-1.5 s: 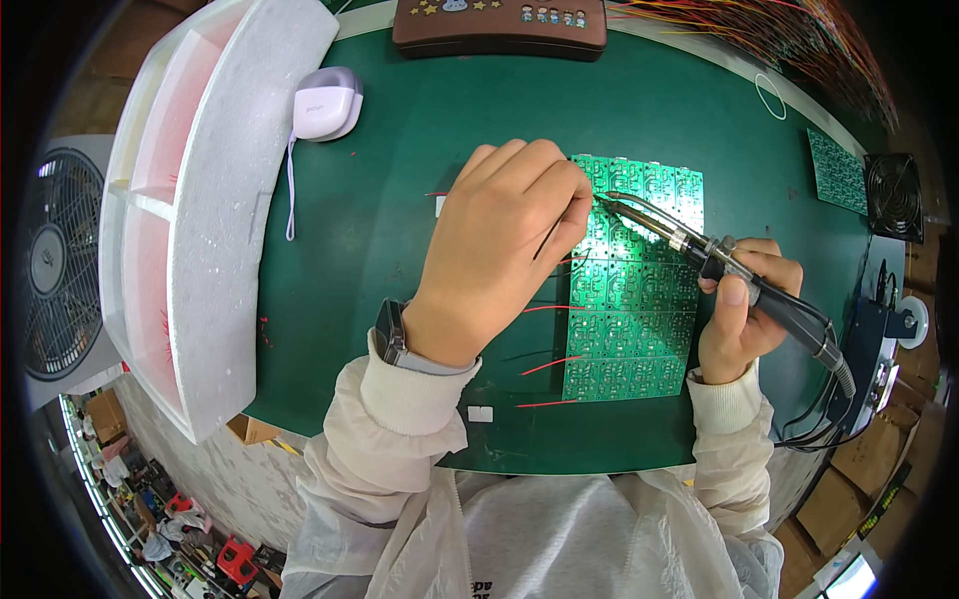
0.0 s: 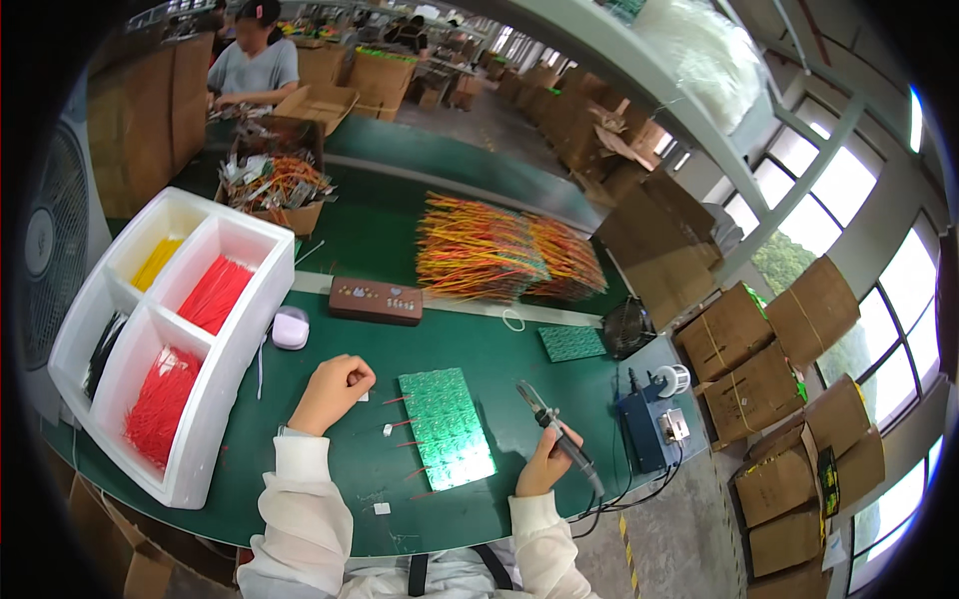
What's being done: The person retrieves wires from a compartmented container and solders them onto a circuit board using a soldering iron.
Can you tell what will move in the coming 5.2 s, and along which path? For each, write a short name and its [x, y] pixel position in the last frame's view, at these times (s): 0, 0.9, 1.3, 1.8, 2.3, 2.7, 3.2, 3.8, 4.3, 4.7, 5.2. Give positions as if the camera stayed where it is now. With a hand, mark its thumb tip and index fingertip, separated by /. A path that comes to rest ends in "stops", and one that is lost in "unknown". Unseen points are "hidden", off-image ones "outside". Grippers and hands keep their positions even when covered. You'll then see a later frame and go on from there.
soldering iron: [560, 436] [550, 440] [548, 445] [551, 447] [544, 448] [543, 448] [540, 449] [511, 446] [506, 449] [520, 441] [503, 446]
thin black wire: hidden hidden hidden hidden hidden hidden hidden [108, 309] [176, 349] [265, 386] [409, 424]
left hand: [367, 381]/[365, 380] [105, 308]/[103, 306] [114, 339]/[114, 336] [115, 330]/[113, 329] [114, 336]/[113, 333] [113, 328]/[111, 324] [117, 335]/[116, 334] [97, 295]/[98, 296] [328, 450]/[327, 446] [396, 432]/[396, 428] [402, 433]/[403, 426]
right hand: [550, 429]/[559, 425] [541, 439]/[551, 431] [541, 444]/[549, 434] [542, 446]/[548, 436] [535, 448]/[544, 438] [535, 448]/[542, 436] [532, 450]/[540, 436] [501, 448]/[513, 432] [488, 450]/[503, 433] [508, 446]/[522, 431] [492, 451]/[508, 437]

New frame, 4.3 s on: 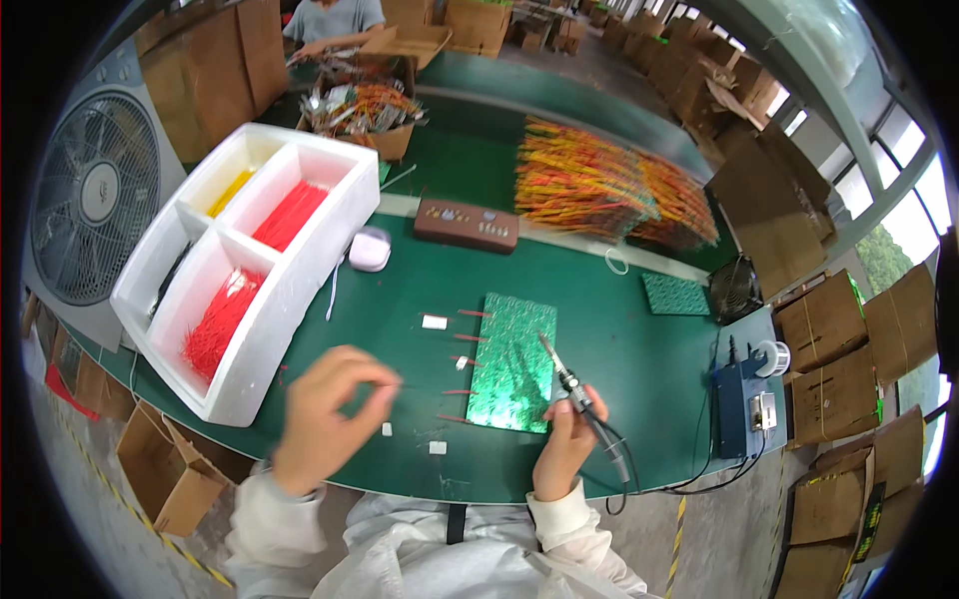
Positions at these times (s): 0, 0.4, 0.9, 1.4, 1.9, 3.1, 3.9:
thin black wire: [244, 276] [332, 313] [483, 364] [482, 369] [484, 370] hidden [482, 370]
left hand: [383, 383]/[382, 379] [467, 372]/[468, 366] [475, 374]/[476, 366] [466, 374]/[470, 367] [465, 373]/[471, 366] unknown
right hand: [564, 404]/[584, 387] [587, 403]/[606, 388] [569, 406]/[589, 393] [570, 404]/[587, 393] [567, 405]/[583, 392] [565, 409]/[584, 395] [564, 400]/[581, 387]

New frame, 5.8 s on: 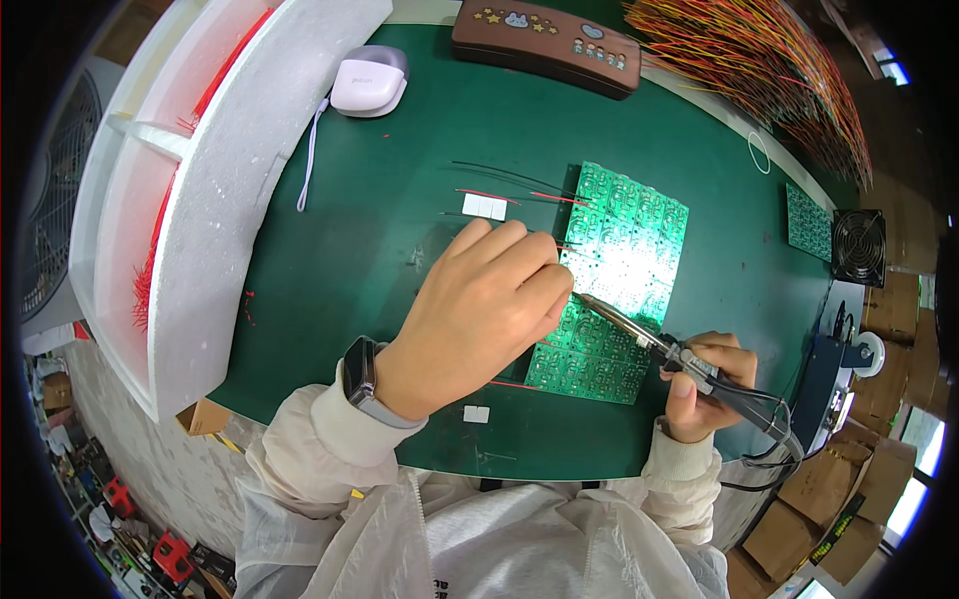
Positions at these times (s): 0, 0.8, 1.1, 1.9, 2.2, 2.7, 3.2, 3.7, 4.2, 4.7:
soldering iron: [689, 364] [734, 355] [740, 377] [734, 350] [741, 348] [727, 316] [701, 341] [731, 378] [712, 384] [683, 396]
thin black wire: hidden hidden hidden hidden hidden hidden hidden hidden [525, 349] [512, 334]
right hand: [671, 375]/[702, 351] [743, 380]/[749, 356] [742, 398]/[751, 376] [755, 379]/[742, 378] [761, 361]/[742, 370] [746, 334]/[721, 349] [717, 355]/[697, 356] [720, 367]/[721, 342] [706, 394]/[717, 367] [678, 407]/[704, 388]

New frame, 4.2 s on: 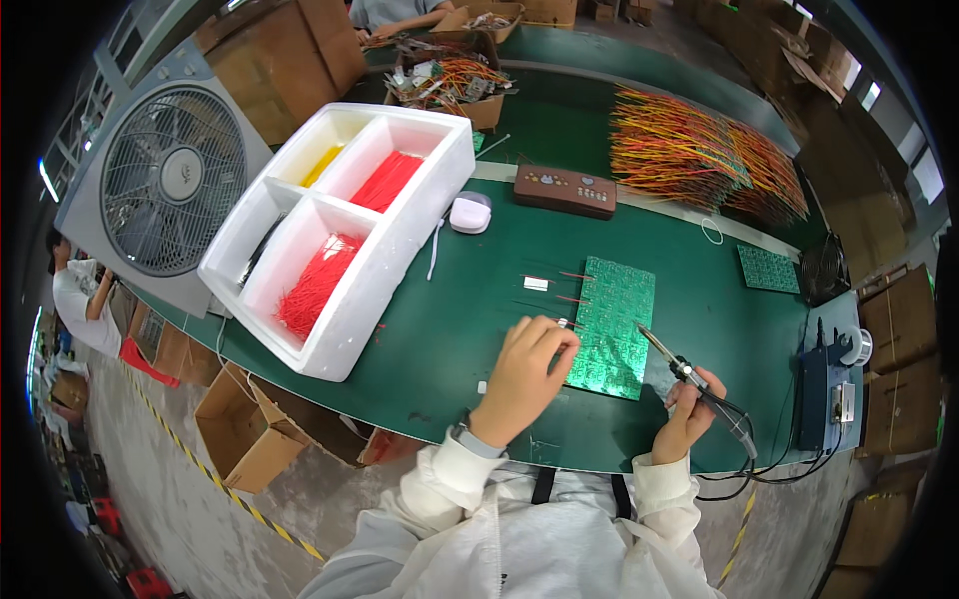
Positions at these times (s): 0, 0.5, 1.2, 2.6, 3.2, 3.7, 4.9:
soldering iron: [694, 380] [673, 390] [670, 394] [669, 383] [664, 385] [666, 385] [695, 387]
thin black wire: [559, 356] [551, 354] [561, 356] [579, 355] [580, 356] [580, 357] hidden
left hand: [571, 349]/[570, 343] [565, 352]/[563, 346] [564, 357]/[563, 350] [565, 357]/[566, 352] [564, 360]/[566, 355] [564, 360]/[565, 355] [288, 227]/[286, 221]
right hand: [689, 385]/[696, 370] [669, 395]/[688, 384] [664, 395]/[683, 385] [656, 383]/[677, 378] [654, 383]/[677, 380] [657, 382]/[677, 379] [680, 387]/[698, 380]

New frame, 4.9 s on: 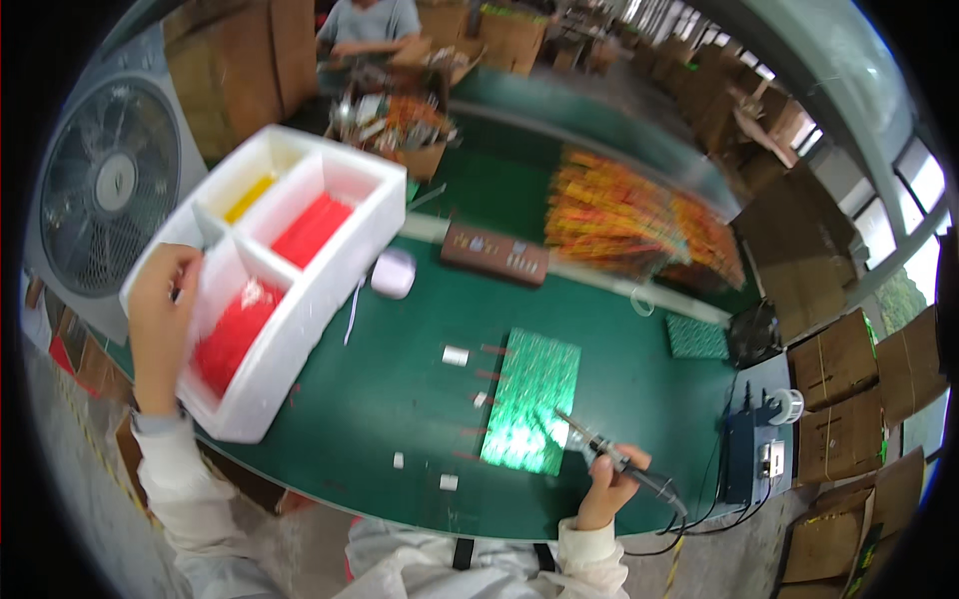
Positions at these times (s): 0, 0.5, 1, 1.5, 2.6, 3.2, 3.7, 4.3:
soldering iron: [614, 457] [597, 453] [597, 454] [591, 457] [612, 451] [610, 459] [604, 456] [588, 459]
thin black wire: hidden hidden hidden hidden [510, 443] [494, 418] [479, 395] [478, 412]
left hand: [198, 281]/[196, 274] [205, 280]/[202, 274] [195, 270]/[194, 269] [182, 287]/[188, 280] [519, 448]/[517, 441] [509, 408]/[510, 402] [490, 398]/[488, 394] [487, 414]/[489, 407]
right hand: [599, 457]/[618, 449] [575, 451]/[597, 441] [575, 453]/[596, 442] [570, 455]/[592, 446] [590, 446]/[609, 437] [590, 451]/[611, 443] [585, 455]/[604, 444] [572, 460]/[593, 446]

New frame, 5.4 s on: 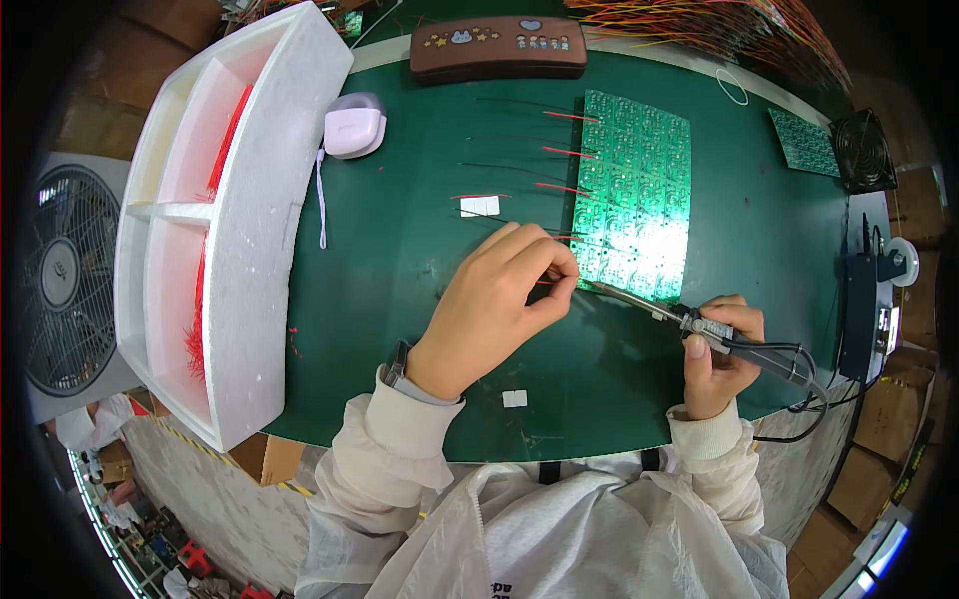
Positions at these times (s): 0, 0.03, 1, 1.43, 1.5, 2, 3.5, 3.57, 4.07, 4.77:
soldering iron: [710, 332] [710, 333] [708, 329] [699, 338] [700, 333] [696, 320] [744, 287] stops
thin black wire: [545, 289] [545, 290] [548, 283] [559, 294] [558, 287] hidden [557, 303] [557, 316] [533, 346] [509, 344]
right hand: [686, 335]/[711, 311] [685, 335]/[711, 312] [679, 330]/[710, 310] [660, 331]/[691, 320] [661, 326]/[691, 316] [663, 318]/[692, 307] [720, 280]/[745, 266] stops

